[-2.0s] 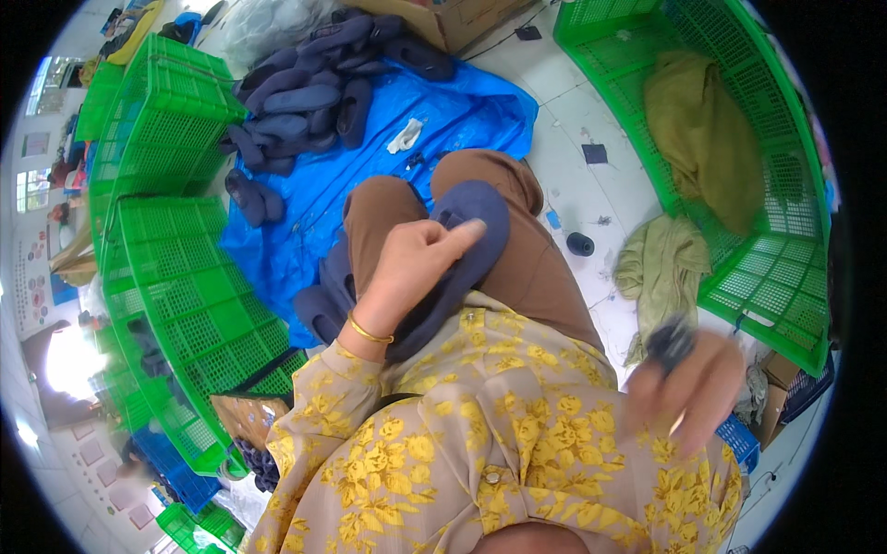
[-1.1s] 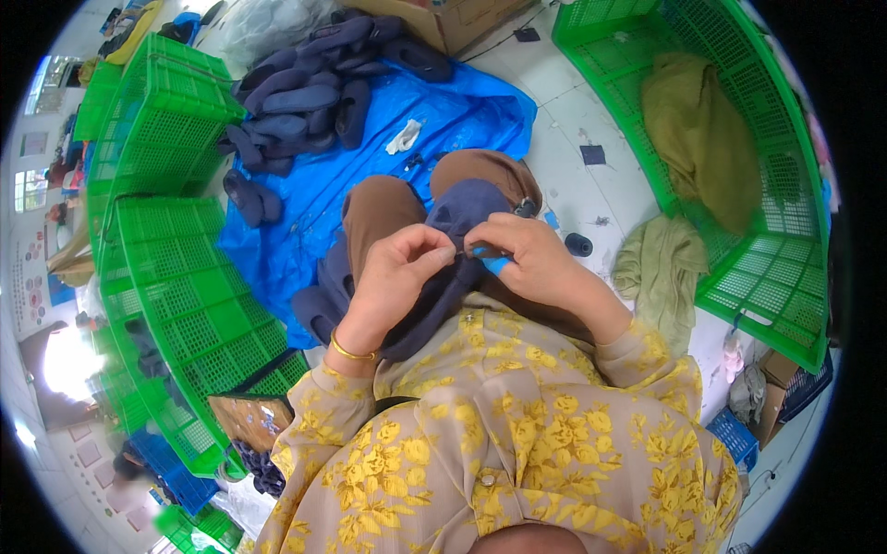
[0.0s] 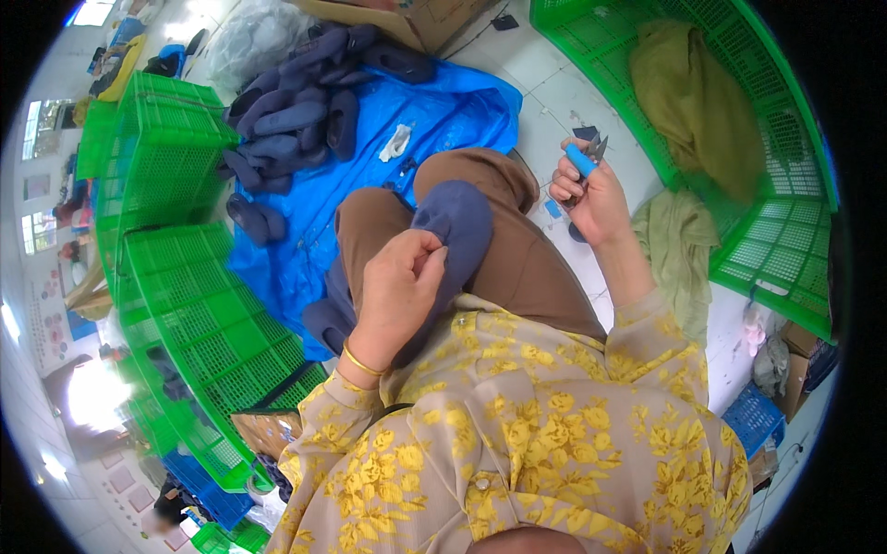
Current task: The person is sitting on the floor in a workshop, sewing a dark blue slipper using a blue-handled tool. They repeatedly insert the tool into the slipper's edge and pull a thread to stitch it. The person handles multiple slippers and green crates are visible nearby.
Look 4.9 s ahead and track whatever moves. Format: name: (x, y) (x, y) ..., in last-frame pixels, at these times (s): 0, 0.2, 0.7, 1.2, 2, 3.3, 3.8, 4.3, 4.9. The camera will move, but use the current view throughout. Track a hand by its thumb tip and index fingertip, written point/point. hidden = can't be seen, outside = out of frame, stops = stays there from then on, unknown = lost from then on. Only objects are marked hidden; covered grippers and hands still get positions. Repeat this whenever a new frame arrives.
dark blue slipper: (446, 266) (448, 265) (449, 265) (436, 275) (424, 274) (340, 282) (146, 432) hidden hidden
dark blue slipper: hidden hidden hidden hidden hidden (325, 313) (325, 313) (364, 287) (337, 261)
black thread snips: (589, 161) (595, 160) (698, 132) (498, 220) (523, 191) (525, 256) (529, 225) (529, 234) (707, 171)
sewing needle with dark thread: (564, 143) (567, 144) (666, 113) (449, 237) hidden hidden hidden hidden hidden
left hand: (441, 252)/(434, 250) (442, 245)/(438, 242) (443, 239)/(441, 234) (430, 237)/(434, 243) (402, 234)/(398, 225) (334, 316)/(331, 314) (166, 465)/(166, 454) (401, 310)/(398, 313) (337, 319)/(326, 335)
right hand: (571, 158)/(567, 143) (574, 157)/(568, 145) (663, 136)/(655, 113) (480, 261)/(474, 241) (463, 234)/(466, 204) (507, 255)/(508, 252) (508, 231)/(511, 229) (507, 236)/(513, 236) (692, 159)/(691, 162)

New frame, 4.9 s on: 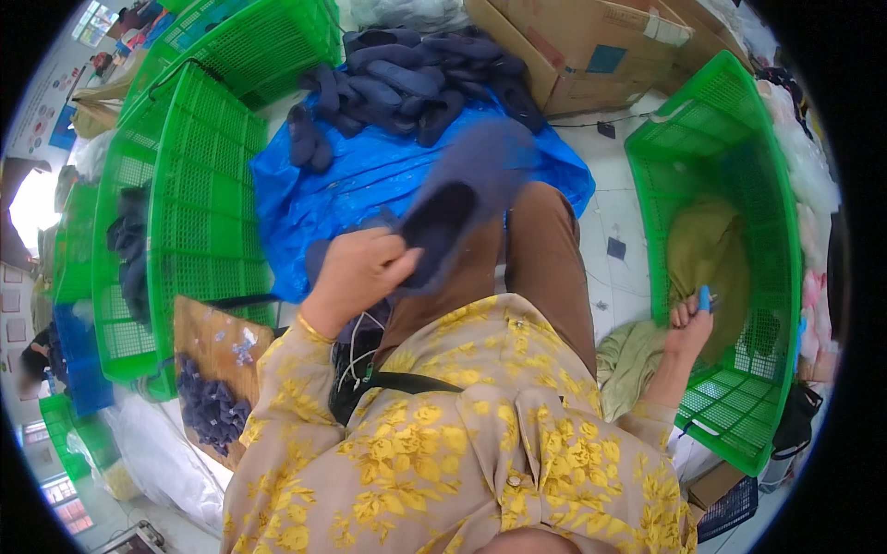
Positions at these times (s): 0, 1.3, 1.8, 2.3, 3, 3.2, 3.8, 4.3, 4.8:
dark blue slipper: (457, 205) (505, 256) stops
black thread snips: (710, 303) (669, 266) (581, 316) (569, 322) (574, 352) (572, 363) (563, 378) stops
small dark blue fabric bow: hidden (196, 369) (509, 313) (513, 308) (502, 344) (503, 351) (499, 359) (500, 364) (498, 367)
sewing needle with dark thread: hidden hidden hidden hidden (519, 342) (517, 352) (513, 359) (511, 366) (510, 368)
left hand: (413, 255)/(390, 264) (200, 376)/(195, 366) (496, 316)/(506, 331) (502, 313)/(509, 302) (491, 352)/(499, 329) (490, 359)/(499, 341) (488, 365)/(499, 349) (492, 370)/(500, 356) (492, 366)/(502, 356)
right hand: (704, 292)/(702, 293) (658, 261)/(658, 249) (554, 329)/(551, 296) (531, 326)/(536, 305) (554, 358)/(543, 336) (561, 371)/(538, 347) (559, 385)/(529, 357) (560, 389)/(528, 367) (558, 386)/(522, 368)

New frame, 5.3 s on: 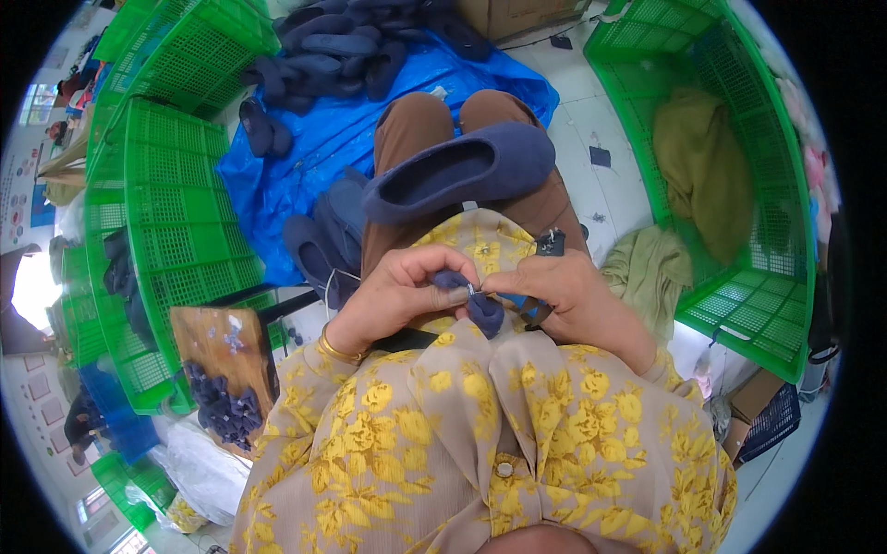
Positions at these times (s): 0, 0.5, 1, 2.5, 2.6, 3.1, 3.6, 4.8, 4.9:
black thread snips: (541, 287) (537, 259) (537, 261) (527, 225) (526, 228) (534, 238) (528, 239) (578, 232) (570, 230)
small dark blue fabric bow: (470, 291) (478, 289) (481, 292) (475, 252) (479, 253) (484, 257) (485, 256) (516, 230) (526, 219)
left hand: (465, 296)/(473, 280) (468, 290)/(474, 280) (462, 286)/(474, 275) (468, 247)/(470, 241) (470, 248)/(473, 242) (481, 258)/(489, 251) (483, 255)/(486, 253) (514, 222)/(510, 237) (504, 207)/(505, 219)
right hand: (530, 312)/(483, 286) (507, 312)/(482, 280) (512, 304)/(487, 283) (501, 266)/(485, 242) (501, 266)/(483, 242) (494, 277)/(486, 245) (499, 272)/(490, 247) (547, 259)/(541, 226) (560, 245)/(550, 213)

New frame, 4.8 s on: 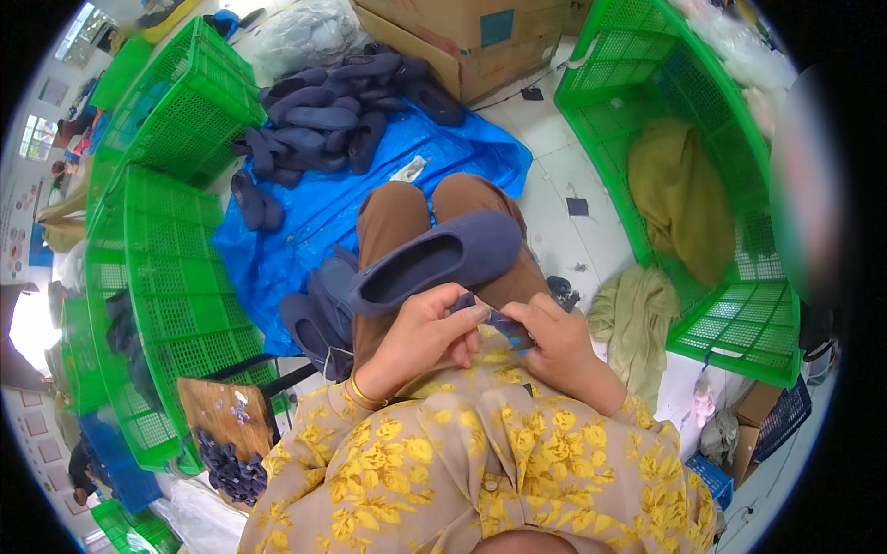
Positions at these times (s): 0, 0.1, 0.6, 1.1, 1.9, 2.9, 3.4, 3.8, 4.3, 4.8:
black thread snips: (543, 307) (536, 306) (526, 266) (521, 272) (512, 276) (524, 286) (523, 291) (517, 285) (515, 290) (501, 288)
small dark blue fabric bow: (485, 313) (494, 301) (486, 255) (484, 262) (483, 261) (473, 272) (474, 273) (473, 273) (473, 277) (480, 278)
sewing needle with dark thread: hidden hidden hidden hidden hidden (487, 279) (483, 279) (480, 277) (480, 280) (545, 247)
left hand: (481, 308)/(480, 320) (472, 295)/(475, 304) (462, 269)/(468, 269) (459, 266)/(466, 269) (475, 260)/(471, 270) (467, 272)/(478, 264) (467, 274)/(477, 267) (466, 276)/(476, 264) (468, 278)/(478, 268) (477, 281)/(490, 275)
right hand: (517, 335)/(507, 308) (528, 320)/(515, 294) (500, 266)/(493, 268) (498, 273)/(495, 290) (495, 281)/(492, 290) (502, 296)/(499, 285) (506, 306)/(492, 281) (500, 302)/(490, 276) (501, 307)/(491, 278) (495, 289)/(496, 269)

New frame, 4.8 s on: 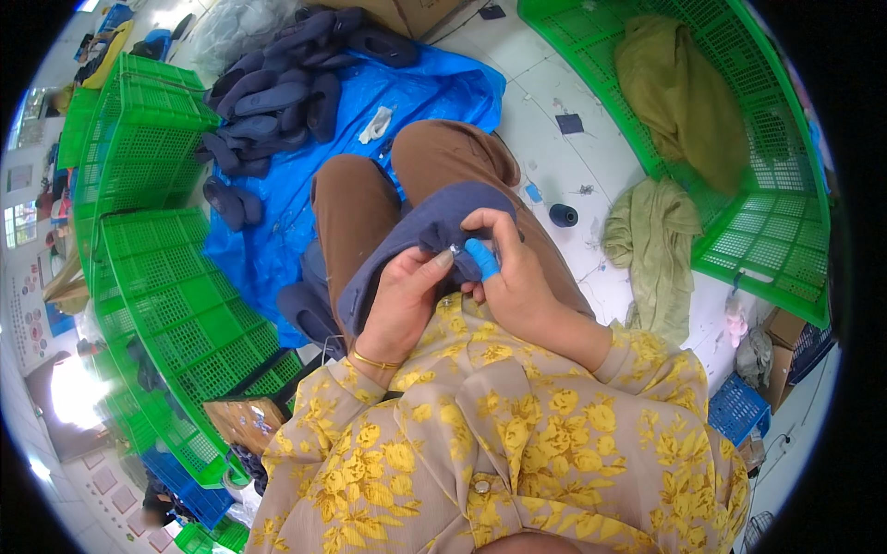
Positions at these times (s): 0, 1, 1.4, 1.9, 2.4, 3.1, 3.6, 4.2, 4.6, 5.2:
dark blue slipper: (417, 233) (418, 249) (422, 244) (422, 244) (423, 244) (412, 249) (407, 249) stops
black thread snips: (482, 255) (744, 121) (516, 257) (506, 268) (492, 278) (479, 255) (502, 223) (495, 220) (477, 222) (457, 243)
small dark blue fabric bow: (452, 251) (455, 263) (452, 263) (451, 264) (455, 265) (455, 263) (474, 246) (469, 243) (459, 249) (458, 269)
sewing needle with dark thread: (523, 202) (711, 72) (465, 257) (461, 262) (462, 261) (472, 246) (478, 237) (472, 233) hidden hidden
left hand: (448, 256)/(464, 244) (448, 262)/(459, 257) (445, 265)/(461, 253) (443, 265)/(458, 253) (453, 266)/(453, 261) (458, 273)/(450, 266) (450, 246)/(454, 259) (456, 242)/(458, 259) (452, 242)/(461, 253) (453, 250)/(462, 245)
right hand: (476, 257)/(472, 232) (728, 94)/(705, 73) (508, 269)/(481, 251) (507, 282)/(475, 256) (496, 286)/(484, 270) (492, 263)/(485, 254) (511, 231)/(477, 229) (485, 237)/(478, 225) (480, 238)/(456, 194) (473, 246)/(455, 244)

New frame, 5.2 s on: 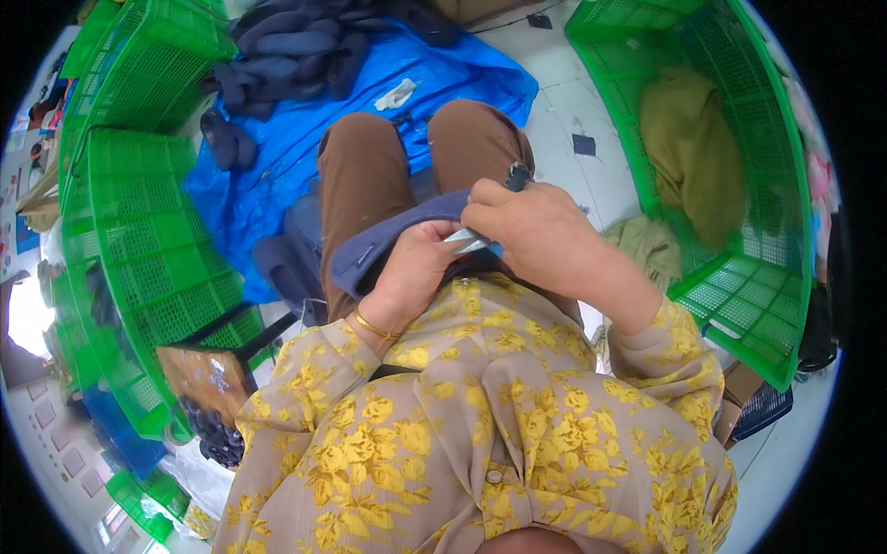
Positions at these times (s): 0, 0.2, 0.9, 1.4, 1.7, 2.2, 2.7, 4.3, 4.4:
dark blue slipper: (420, 226) (414, 231) (326, 177) (350, 208) (347, 208) (362, 204) (373, 203) stops
black thread snips: (484, 227) (471, 233) (658, 130) (428, 248) (425, 256) (427, 266) (430, 274) (414, 281) (414, 281)
small dark blue fabric bow: (473, 253) (455, 258) (402, 270) (364, 279) (364, 281) (375, 287) (380, 286) stops
sewing needle with dark thread: hidden hidden hidden (385, 262) (380, 270) (388, 282) stops
left hand: (473, 233)/(482, 231) (477, 231)/(485, 232) (346, 256)/(340, 243) (361, 292)/(348, 270) (360, 295)/(350, 278) (369, 297)/(361, 282) (368, 297)/(366, 282) stops
right hand: (499, 233)/(482, 227) (467, 234)/(442, 215) (586, 131)/(563, 114) (405, 269)/(393, 258) (420, 274)/(396, 264) (431, 276)/(396, 270) (454, 274)/(404, 274) (420, 284)/(391, 270) (419, 285)/(390, 270)

